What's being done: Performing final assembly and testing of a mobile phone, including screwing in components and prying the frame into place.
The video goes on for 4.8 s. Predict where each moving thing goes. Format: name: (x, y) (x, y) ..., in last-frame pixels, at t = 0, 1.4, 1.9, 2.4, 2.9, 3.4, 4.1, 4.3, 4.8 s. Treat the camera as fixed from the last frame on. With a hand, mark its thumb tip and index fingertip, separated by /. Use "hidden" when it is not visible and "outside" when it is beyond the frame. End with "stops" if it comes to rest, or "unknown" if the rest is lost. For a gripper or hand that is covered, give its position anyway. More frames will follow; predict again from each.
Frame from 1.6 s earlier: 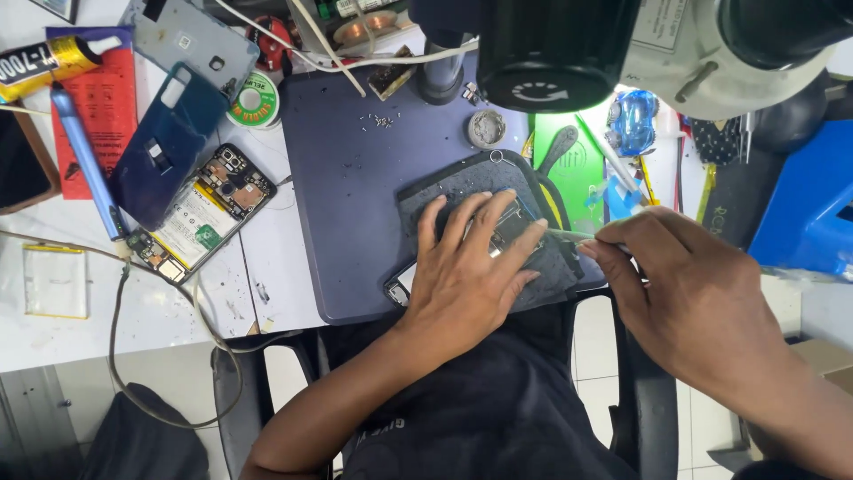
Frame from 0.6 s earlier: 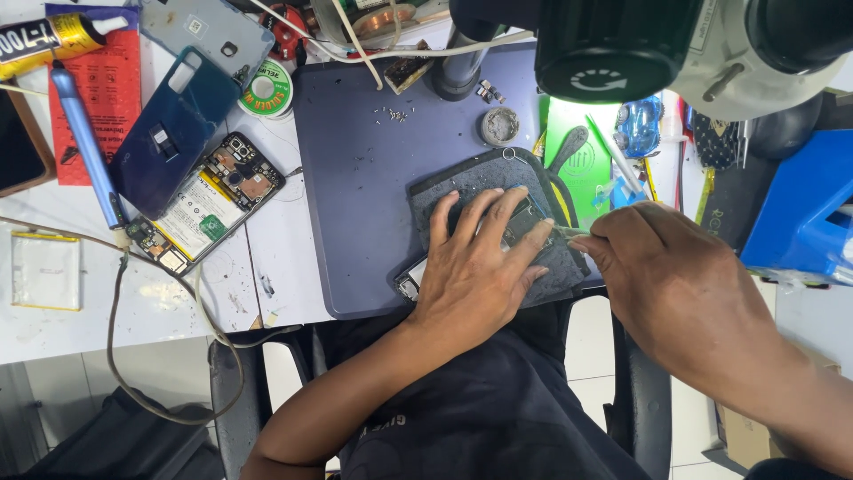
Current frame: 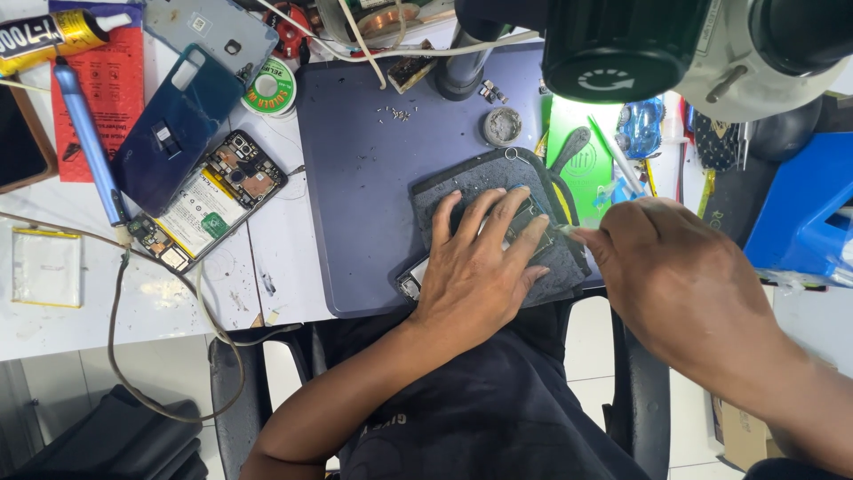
silver screwdriver with red cap: (581, 233) (584, 238) (645, 249) (657, 230) hidden hidden (764, 152) stops
blue corded pen-shaped tool: (88, 141) (88, 141) (88, 141) (88, 141) (88, 141) (77, 110) (510, 281) (522, 300) (497, 274)
left hand: (540, 266)/(541, 222) (541, 268)/(542, 222) (543, 244)/(543, 247) (381, 144)/(385, 135) (268, 146)/(253, 138) (105, 137)/(82, 136) (490, 318)/(499, 265) (494, 332)/(513, 281) (466, 319)/(481, 265)
right hand: (579, 245)/(626, 254) (604, 262)/(604, 246) (645, 260)/(640, 253) (670, 222)/(671, 228) (714, 196)/(708, 188) (664, 191)/(680, 186) (623, 246)/(621, 245) (605, 251)/(604, 249) (598, 249)/(604, 242)

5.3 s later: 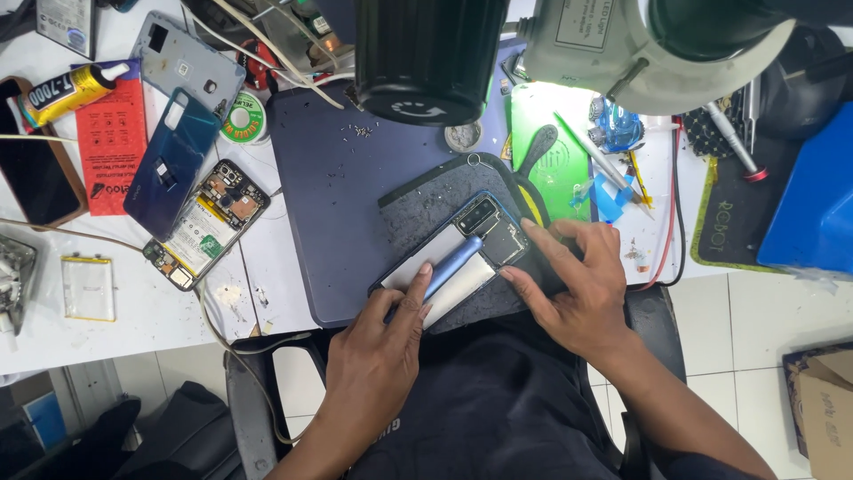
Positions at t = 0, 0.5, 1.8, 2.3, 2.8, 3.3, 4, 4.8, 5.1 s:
blue corded pen-shaped tool: (437, 277) (443, 279) (443, 280) (442, 280) (441, 281) (442, 280) (444, 282) (445, 349) (455, 374)
left hand: (424, 310)/(427, 269) (428, 312)/(432, 269) (428, 314)/(430, 270) (429, 314)/(428, 271) (429, 313)/(429, 269) (431, 314)/(431, 273) (430, 314)/(430, 270) (431, 371)/(441, 333) (438, 389)/(453, 354)
right hand: (507, 267)/(529, 227) (506, 266)/(528, 227) (505, 267)/(527, 228) (506, 267)/(525, 228) (505, 266)/(527, 228) (506, 267)/(526, 228) (507, 268)/(529, 229) (549, 304)/(541, 291) (563, 337)/(550, 326)

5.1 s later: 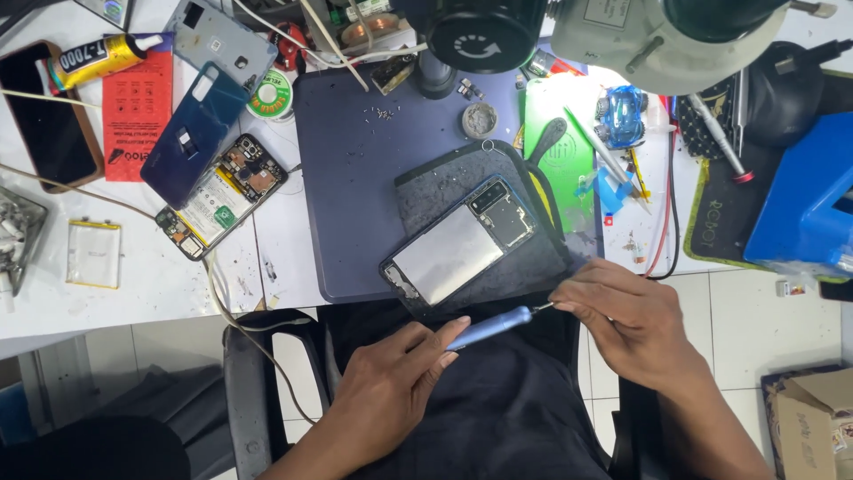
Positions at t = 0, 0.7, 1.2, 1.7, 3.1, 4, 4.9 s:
blue smartphone with back cover removed: (458, 245) (458, 245) (445, 225) (438, 248) stops
blue corded pen-shaped tool: (469, 335) (546, 302) (540, 235) (512, 237) stops
left hand: (448, 355)/(467, 319) (502, 261)/(461, 221) (472, 224)/(460, 182) (456, 223)/(471, 194) (462, 226)/(476, 202) stops
right hand: (573, 303)/(561, 293) (550, 296)/(527, 292) (532, 246)/(527, 202) (501, 243)/(498, 204) (504, 233)/(501, 201) (506, 240)/(504, 211) (499, 234)/(499, 208)

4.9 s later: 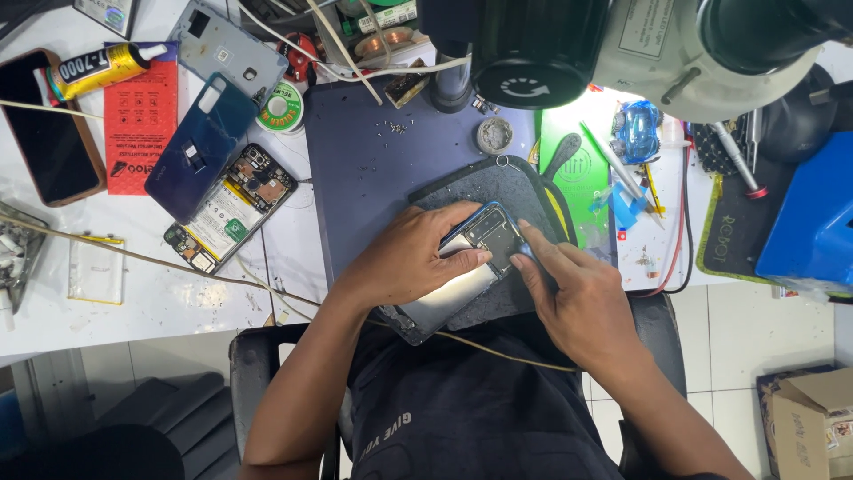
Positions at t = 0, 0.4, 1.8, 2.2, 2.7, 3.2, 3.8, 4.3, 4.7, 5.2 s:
blue smartphone with back cover removed: (454, 272) (454, 272) (453, 275) (453, 273) (455, 273) (454, 274) (455, 273) (453, 275) (453, 274) (470, 259)
blue corded pen-shaped tool: (530, 257) (529, 254) (533, 255) (534, 255) (541, 255) (532, 255) (533, 254) (531, 254) (533, 251) (589, 309)
left hand: (485, 250)/(496, 221) (485, 248)/(499, 217) (486, 254)/(501, 222) (488, 254)/(502, 223) (486, 253)/(500, 221) (487, 252)/(501, 220) (486, 255)/(501, 222) (482, 251)/(500, 218) (486, 255)/(504, 222) (493, 255)/(497, 201)
right hand: (517, 255)/(516, 228) (518, 254)/(516, 225) (525, 254)/(522, 228) (528, 254)/(524, 227) (536, 252)/(529, 225) (524, 251)/(521, 229) (525, 252)/(520, 228) (523, 252)/(519, 228) (525, 252)/(520, 226) (597, 262)/(569, 251)

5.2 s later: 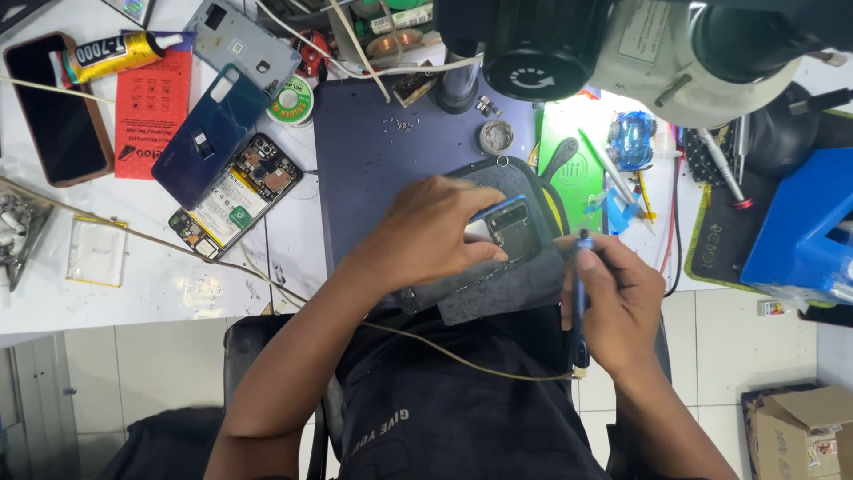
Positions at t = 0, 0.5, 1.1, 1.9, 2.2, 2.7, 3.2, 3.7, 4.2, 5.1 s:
blue corded pen-shaped tool: (581, 300) (525, 307) (431, 368) (529, 357) (584, 309) (513, 279) (499, 275) (497, 278) (496, 281) (512, 263)
left hand: (492, 249)/(497, 197) (511, 318)/(534, 290) (509, 373)/(455, 389) (536, 381)/(545, 316) (489, 274)/(467, 207) (474, 239)/(467, 211) (470, 254)/(464, 217) (468, 257)/(459, 218) (469, 259)/(463, 222) (471, 265)/(461, 225)
right hand: (590, 255)/(563, 246) (499, 324)/(515, 327) (524, 371)/(522, 374) (521, 356)/(513, 340) (587, 293)/(561, 270) (510, 287)/(515, 246) (495, 290)/(502, 249) (498, 289)/(504, 248) (494, 294)/(500, 252) (510, 276)/(520, 233)

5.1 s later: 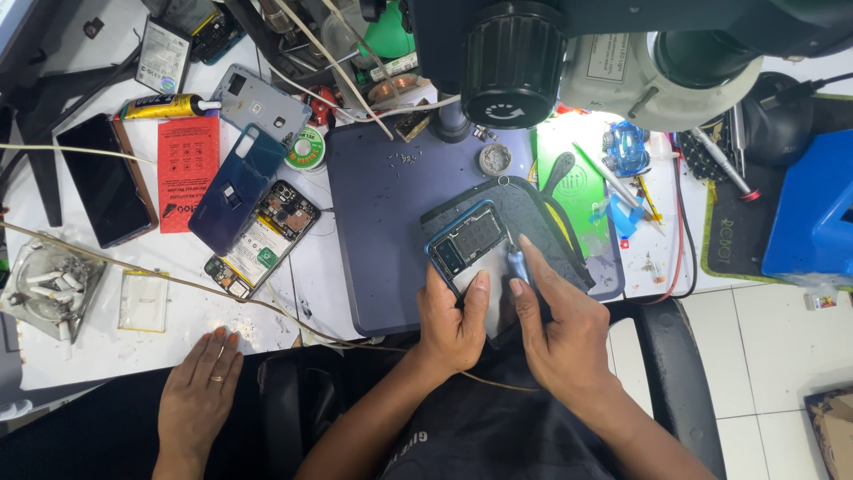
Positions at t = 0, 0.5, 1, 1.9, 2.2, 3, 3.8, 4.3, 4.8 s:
blue smartphone with back cover removed: (481, 271) (483, 272) (481, 273) (482, 272) (485, 271) (487, 277) (487, 321) (495, 324) (510, 269)
blue corded pen-shaped tool: (520, 273) (521, 277) (516, 273) (510, 260) (515, 262) (515, 260) (568, 257) (589, 275) (631, 303)
left hand: (480, 278)/(468, 241) (480, 278)/(468, 239) (483, 280)/(471, 243) (483, 273)/(480, 265) (486, 273)/(482, 268) (487, 285)/(479, 244) (495, 310)/(488, 296) (489, 306)/(478, 255) (509, 250)/(499, 208)
right hand: (520, 286)/(525, 243) (518, 289)/(524, 246) (516, 287)/(522, 243) (511, 276)/(513, 234) (514, 276)/(516, 234) (510, 274)/(516, 225) (540, 244)/(540, 249) (572, 249)/(564, 264) (616, 252)/(614, 278)

